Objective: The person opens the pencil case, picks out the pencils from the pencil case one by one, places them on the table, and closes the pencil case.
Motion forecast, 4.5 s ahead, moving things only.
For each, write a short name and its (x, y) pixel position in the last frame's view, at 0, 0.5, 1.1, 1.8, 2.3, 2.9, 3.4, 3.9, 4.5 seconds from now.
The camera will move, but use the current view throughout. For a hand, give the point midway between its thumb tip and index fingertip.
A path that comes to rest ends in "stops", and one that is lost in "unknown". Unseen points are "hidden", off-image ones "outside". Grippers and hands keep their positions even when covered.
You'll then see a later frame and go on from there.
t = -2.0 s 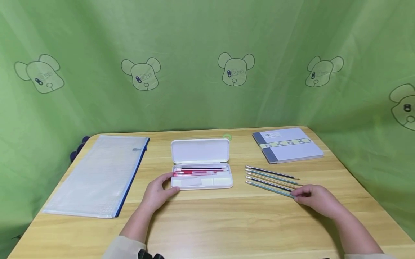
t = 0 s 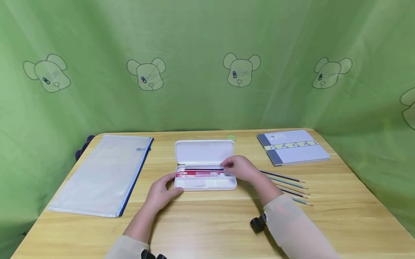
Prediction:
dark blue striped pencil: (204, 170) (204, 170) (205, 170) (214, 165) (238, 167) (271, 184) (277, 195) (278, 199) (278, 200)
right hand: (233, 168) (231, 170) (231, 169) (241, 167) (265, 171) (297, 191) (306, 202) stops

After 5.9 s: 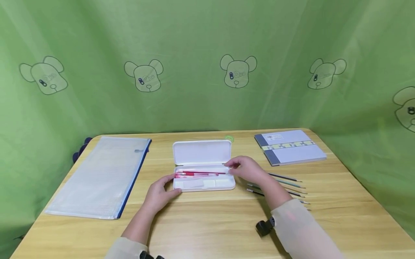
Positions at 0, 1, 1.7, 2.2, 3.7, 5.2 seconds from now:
red striped pencil: (203, 173) (202, 171) (204, 166) (224, 167) (274, 202) (276, 206)
right hand: (237, 168) (228, 171) (232, 168) (251, 171) (302, 207) (297, 205)

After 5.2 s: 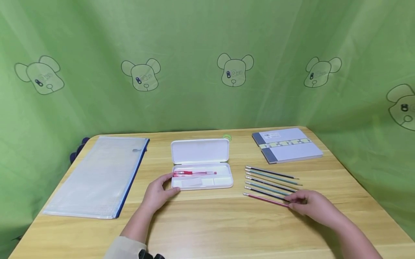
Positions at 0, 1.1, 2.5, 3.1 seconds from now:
right hand: (294, 202) (240, 142) (238, 170) (238, 174)

